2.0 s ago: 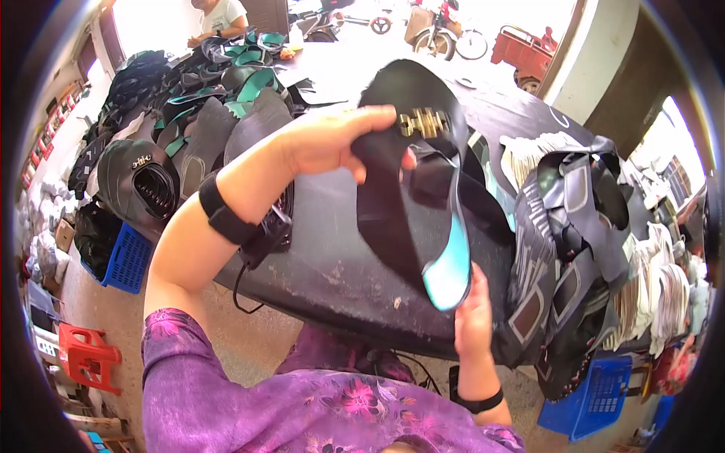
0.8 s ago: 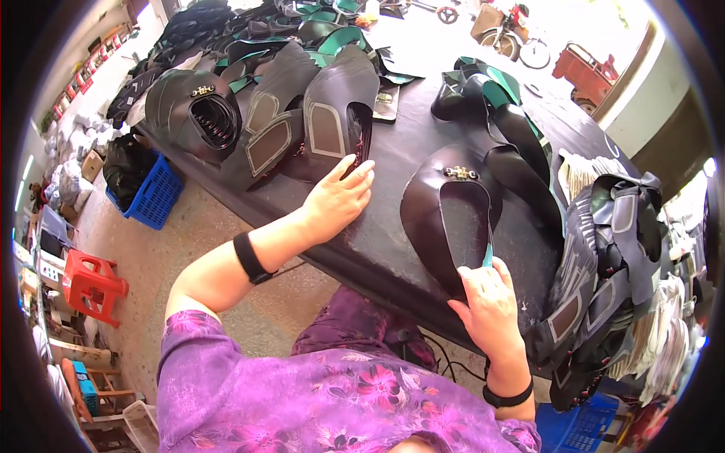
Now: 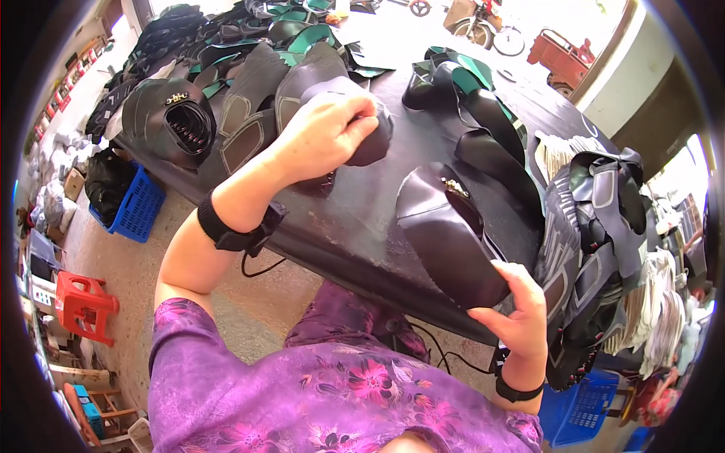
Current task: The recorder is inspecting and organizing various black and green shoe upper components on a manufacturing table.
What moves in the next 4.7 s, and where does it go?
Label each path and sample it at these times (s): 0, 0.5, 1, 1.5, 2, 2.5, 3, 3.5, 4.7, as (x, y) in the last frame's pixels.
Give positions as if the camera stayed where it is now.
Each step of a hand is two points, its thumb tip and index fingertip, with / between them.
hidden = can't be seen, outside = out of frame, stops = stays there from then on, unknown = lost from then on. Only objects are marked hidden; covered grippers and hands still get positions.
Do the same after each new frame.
black shoe upper with gold buckle: (451, 232) (470, 202) (380, 224) (385, 215) (387, 215) (383, 221) (381, 212) (383, 207) (384, 204)
dark grey shoe lining with brown patch: (357, 125) (379, 197) (398, 229) (393, 211) (390, 219) (388, 221) (387, 215) (388, 212) (388, 209)
left hand: (376, 127)/(367, 124) (406, 268)/(415, 251) (337, 208)/(348, 189) (391, 272)/(414, 248) (387, 313)/(391, 266) (388, 308)/(389, 282) (386, 290)/(387, 271) (383, 283)/(384, 257) (366, 301)/(350, 278)
right hand: (469, 314)/(487, 264) (472, 314)/(500, 281) (406, 323)/(401, 289) (424, 275)/(424, 256) (415, 267)/(417, 267) (411, 315)/(402, 286) (407, 296)/(407, 267) (399, 283)/(400, 256) (381, 284)/(389, 257)

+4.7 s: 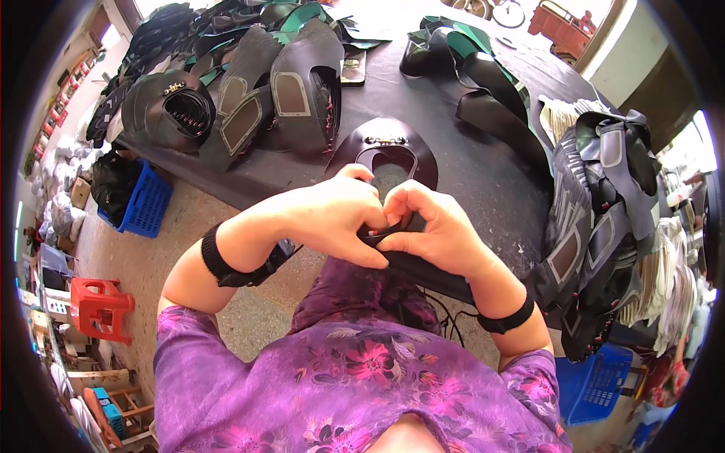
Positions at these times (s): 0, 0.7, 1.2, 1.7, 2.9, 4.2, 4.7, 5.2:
black shoe upper with gold buckle: (385, 164) (402, 188) (396, 211) (401, 224) (400, 235) (423, 187) (423, 183) (433, 191)
dark grey shoe lining with brown patch: (389, 168) (383, 184) (378, 209) (386, 226) (391, 231) (409, 197) (413, 192) (431, 208)
left hand: (371, 263)/(353, 240) (365, 257)/(345, 243) (352, 283)/(336, 277) (354, 311)/(316, 294) (345, 279)/(329, 285) (385, 276)/(378, 268) (386, 251)/(378, 250) (396, 266)/(414, 246)
right hand: (385, 244)/(392, 214) (423, 236)/(403, 223) (419, 221)/(407, 211) (419, 218)/(394, 208) (432, 243)/(413, 234) (459, 215)/(449, 200) (444, 213)/(426, 206) (468, 190)/(450, 199)

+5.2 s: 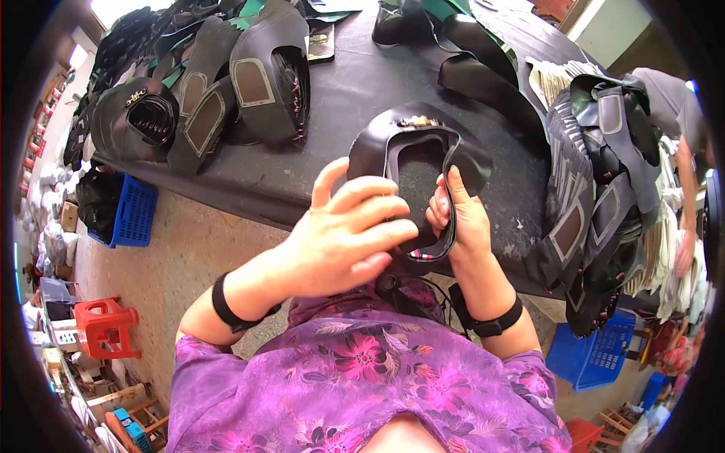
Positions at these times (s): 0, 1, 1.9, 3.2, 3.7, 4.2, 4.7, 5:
black shoe upper with gold buckle: (419, 170) (415, 138) (430, 165) (437, 162) (438, 153) (426, 161) (450, 318) (440, 357)
dark grey shoe lining with brown patch: (419, 187) (432, 139) (460, 180) (468, 168) (475, 167) (415, 263) (447, 272) (436, 325)
left hand: (385, 259)/(402, 237) (430, 222)/(434, 218) (441, 234)/(450, 219) (411, 180)/(438, 176) (412, 152)/(433, 146) (371, 158)/(399, 156) (359, 297)/(406, 300) (358, 347)/(402, 363)
right hand: (459, 166)/(440, 177) (440, 281)/(451, 261) (475, 260)/(485, 242) (451, 229)/(452, 201) (439, 224)/(447, 196) (486, 183)/(486, 144) (515, 269)/(475, 233) (492, 351)/(451, 317)

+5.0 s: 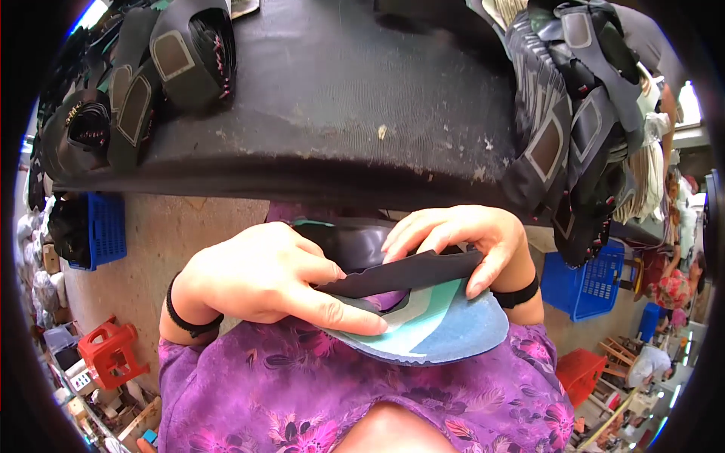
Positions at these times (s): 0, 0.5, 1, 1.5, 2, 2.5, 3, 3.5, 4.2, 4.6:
black shoe upper with gold buckle: (413, 311) (417, 319) (417, 320) (426, 330) (421, 278) (366, 100) (381, 89) (396, 81) (376, 41) (373, 42)
dark grey shoe lining with brown patch: (402, 274) (396, 304) (410, 298) (408, 292) (408, 209) (344, 232) (357, 227) (363, 205) (383, 235) (387, 209)
left hand: (316, 313)/(369, 326) (338, 354)/(389, 368) (331, 349)/(382, 363) (348, 365)/(397, 378) (309, 270)/(356, 258) (290, 90)/(307, 59) (285, 83)/(322, 25) (274, 80)/(349, 28) outside (273, 21)/outside
right hand: (477, 297)/(420, 262) (422, 285)/(410, 278) (449, 294)/(441, 278) (414, 276)/(436, 259) (533, 285)/(430, 252) (443, 120)/(417, 82) (489, 98)/(419, 65) (492, 74)/(441, 50) (502, 67)/(445, 63) (475, 46)/(447, 18)

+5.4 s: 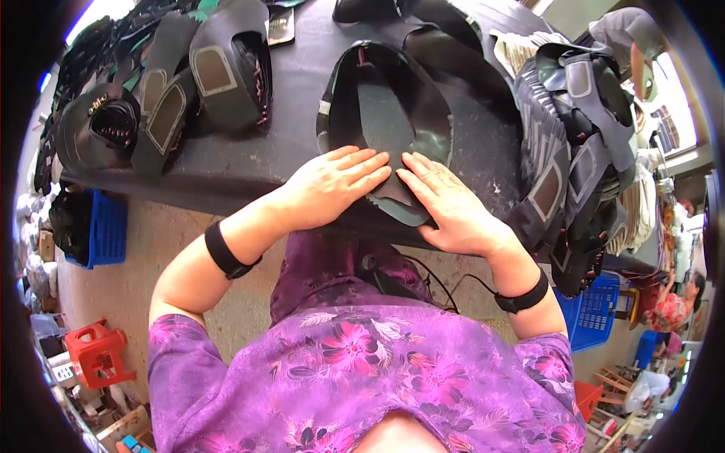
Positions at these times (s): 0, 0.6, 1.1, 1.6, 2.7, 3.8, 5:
black shoe upper with gold buckle: (385, 130) (397, 136) (423, 156) (415, 161) (276, 82) (310, 87) (54, 173)
dark grey shoe lining with brown patch: (385, 125) (393, 139) (422, 161) (411, 166) (276, 71) (322, 78) (192, 120)
left hand: (358, 192)/(386, 166) (329, 178)/(355, 119) (342, 192)/(369, 144) (313, 200)/(342, 138) (240, 177)/(267, 120) (283, 191)/(285, 169) (298, 297)/(260, 254)
right hand: (422, 222)/(402, 172) (431, 220)/(418, 206) (395, 222)/(388, 175) (412, 220)/(400, 202) (303, 180)/(304, 170) (314, 189)/(312, 179) (356, 224)/(356, 190)

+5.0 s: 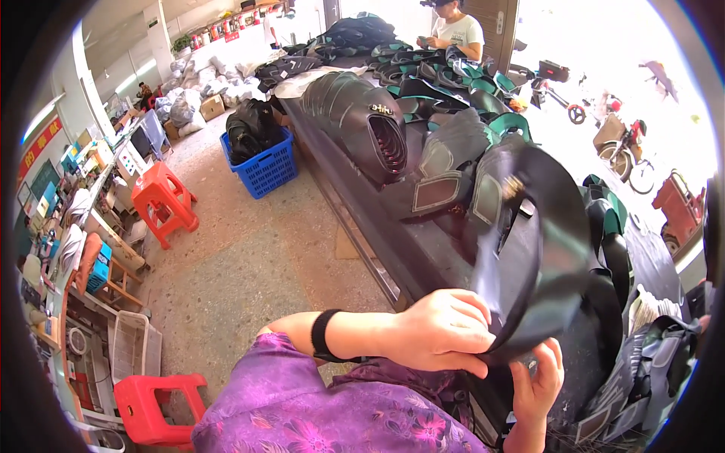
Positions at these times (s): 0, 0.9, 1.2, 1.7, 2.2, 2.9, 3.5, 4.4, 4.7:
black shoe upper with gold buckle: (532, 255) (389, 131) (390, 133) (420, 140) stops
dark grey shoe lining with brown patch: (510, 255) (384, 137) (382, 139) hidden hidden hidden hidden hidden hidden
black shoe upper with gold buckle: (604, 304) (604, 304) (604, 304) (604, 304) (605, 296) (599, 307) (549, 321) (559, 250) (548, 279)
left hand: (475, 379)/(481, 345) (391, 183)/(390, 167) (382, 183)/(384, 168) (432, 192)/(445, 161) (493, 278)/(528, 253) (550, 316)/(583, 253) (506, 333)/(521, 316) (560, 266)/(559, 256) (503, 334)/(527, 324)
right hand: (507, 367)/(522, 350) (479, 381)/(479, 374) (482, 388)/(483, 382) (554, 383)/(561, 370) (608, 336)/(626, 314) (633, 336)/(639, 320) (624, 336)/(642, 309) outside unknown

